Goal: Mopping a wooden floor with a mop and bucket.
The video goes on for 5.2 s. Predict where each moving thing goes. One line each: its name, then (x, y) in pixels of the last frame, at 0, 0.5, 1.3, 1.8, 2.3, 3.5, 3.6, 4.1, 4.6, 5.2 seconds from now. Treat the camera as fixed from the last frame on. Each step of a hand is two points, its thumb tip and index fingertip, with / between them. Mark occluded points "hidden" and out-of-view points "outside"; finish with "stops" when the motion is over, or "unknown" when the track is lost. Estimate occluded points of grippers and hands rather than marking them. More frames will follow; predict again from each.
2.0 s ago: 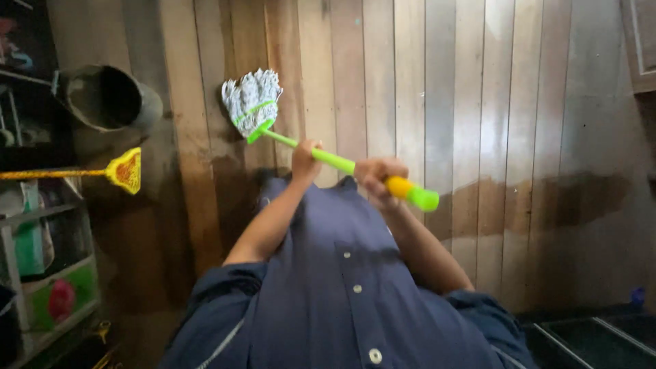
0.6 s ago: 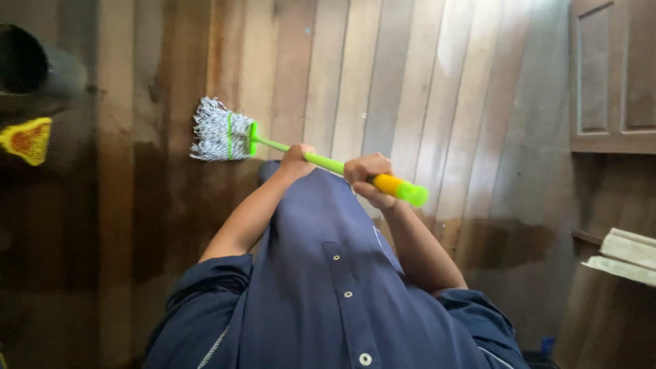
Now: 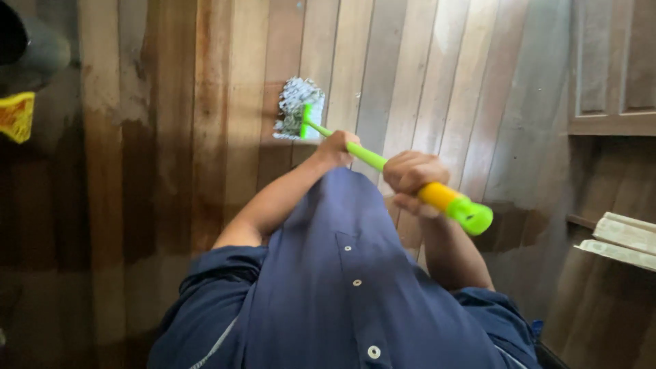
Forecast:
green-handled string mop: (355, 150) (263, 163) (375, 144) (322, 136) (271, 111) (248, 83) (249, 79) (354, 50) (355, 13) outside
left hand: (357, 149)/(355, 151) (266, 165)/(265, 165) (375, 147)/(371, 148) (319, 143)/(314, 142) (276, 126)/(274, 127) (257, 104)/(252, 102) (253, 102)/(250, 100) (355, 83)/(352, 83) (357, 57)/(353, 55) (251, 37)/(247, 35)
right hand: (396, 197)/(410, 193) (303, 195)/(317, 192) (414, 191)/(430, 194) (373, 173)/(384, 170) (310, 124)/(332, 132) (283, 93)/(296, 100) (282, 88)/(294, 94) (388, 47)/(405, 49) outside/(419, 2) outside

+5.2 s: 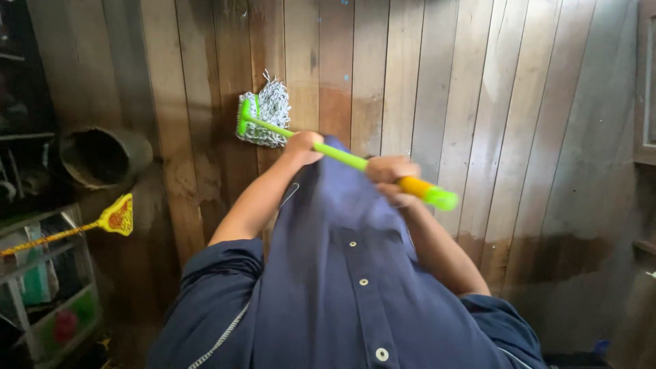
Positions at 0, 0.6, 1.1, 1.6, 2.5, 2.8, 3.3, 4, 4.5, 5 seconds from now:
green-handled string mop: (322, 148) (457, 117) (392, 101) (323, 77) (468, 9) (374, 25) outside outside outside outside
left hand: (323, 151)/(318, 149) (451, 126)/(445, 123) (379, 120)/(373, 115) (321, 97)/(317, 95) (452, 50)/(445, 50) (354, 64)/(351, 61) (364, 22)/(359, 22) (460, 11)/(451, 10) (446, 20)/(438, 20) (360, 30)/(359, 28)
right hand: (376, 186)/(393, 186) (503, 172)/(521, 173) (462, 137)/(482, 136) (380, 92)/(396, 94) outside/(575, 2) (460, 4)/(470, 12) outside outside outside outside

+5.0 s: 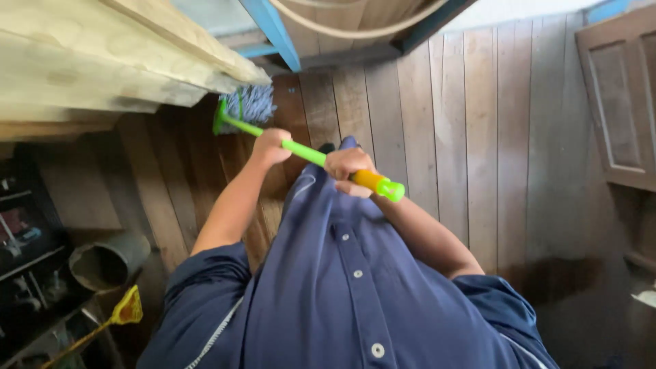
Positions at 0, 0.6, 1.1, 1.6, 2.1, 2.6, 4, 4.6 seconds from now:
green-handled string mop: (293, 147) (342, 131) (476, 127) (470, 123) (387, 141) (489, 128) (435, 183) (598, 151)
left hand: (290, 144)/(289, 142) (339, 134)/(339, 132) (458, 126)/(453, 127) (454, 123)/(444, 126) (368, 148)/(368, 145) (453, 131)/(448, 131) (400, 182)/(396, 181) (546, 147)/(542, 145)
right hand: (334, 185)/(351, 182) (397, 172)/(410, 171) (539, 188)/(567, 184) (575, 177)/(593, 172) (463, 179)/(477, 174) (598, 165)/(622, 159) (524, 211)/(536, 200) outside

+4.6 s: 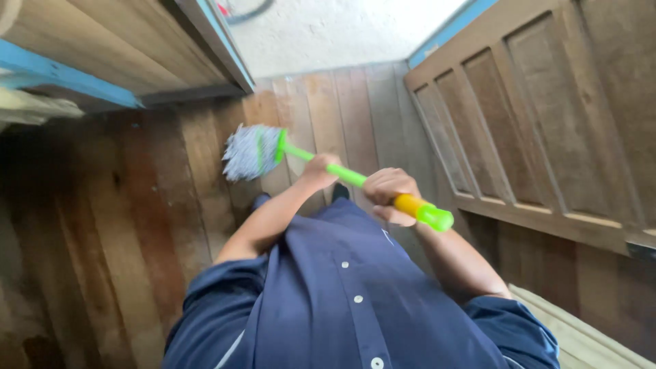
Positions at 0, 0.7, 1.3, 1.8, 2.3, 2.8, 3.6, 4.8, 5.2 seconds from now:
green-handled string mop: (336, 170) (353, 186) (274, 237) (356, 230) (447, 225) (401, 241) (301, 289) (277, 313) (222, 328)
left hand: (340, 172)/(338, 170) (355, 179)/(351, 181) (278, 223)/(269, 229) (348, 217)/(344, 219) (435, 210)/(426, 213) (398, 222)/(389, 225) (294, 272)/(293, 272) (298, 282)/(295, 282) (235, 308)/(234, 307)
right hand: (376, 213)/(394, 205) (410, 231)/(428, 225) (309, 289)/(323, 275) (432, 284)/(447, 273) (514, 305)/(530, 294) (453, 324)/(469, 314) (360, 343)/(373, 333) outside outside

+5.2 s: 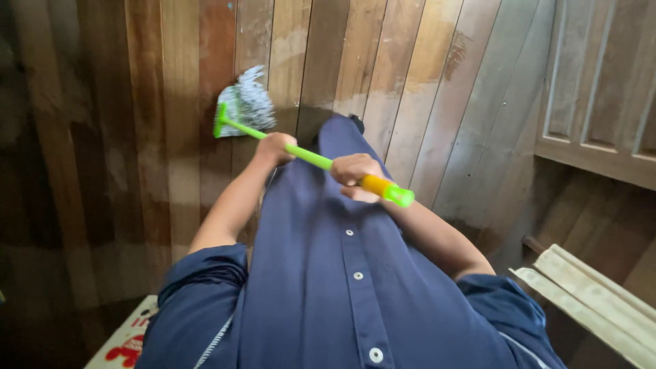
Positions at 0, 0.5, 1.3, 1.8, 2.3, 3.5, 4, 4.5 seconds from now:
green-handled string mop: (296, 151) (320, 112) (381, 78) (329, 78) (383, 108) (522, 106) (558, 113) outside
left hand: (295, 154)/(294, 152) (325, 116)/(320, 117) (389, 85)/(381, 85) (330, 87)/(327, 88) (371, 106)/(366, 108) (483, 115)/(480, 116) (506, 110)/(493, 113) (619, 158)/(607, 157)
right hand: (343, 190)/(360, 185) (367, 155)/(385, 154) (380, 146)/(401, 153) (378, 125)/(397, 125) (452, 165)/(472, 166) (654, 160)/outside outside outside

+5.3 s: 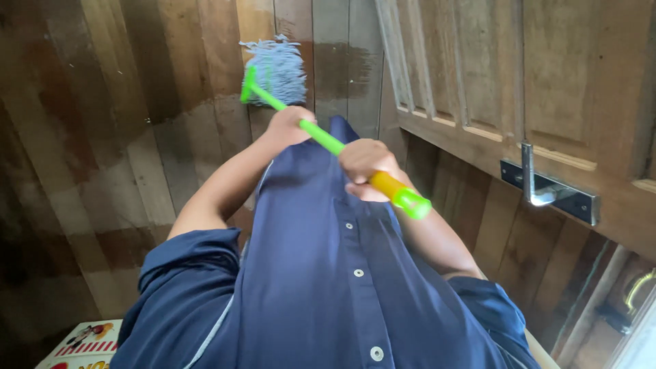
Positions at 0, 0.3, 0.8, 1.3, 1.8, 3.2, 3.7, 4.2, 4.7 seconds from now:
green-handled string mop: (311, 128) (337, 128) (418, 139) (418, 126) (344, 27) (399, 38) outside outside outside
left hand: (316, 129)/(309, 130) (340, 126)/(336, 127) (421, 138)/(410, 137) (406, 131)/(404, 128) (331, 40)/(332, 38) (385, 72)/(382, 69) (357, 19)/(359, 15) (251, 9)/(252, 8) outside
right hand: (346, 186)/(373, 179) (388, 191)/(415, 180) (416, 207)/(443, 212) (444, 202)/(462, 205) (332, 84)/(348, 98) (429, 65)/(444, 77) outside/(397, 9) outside outside

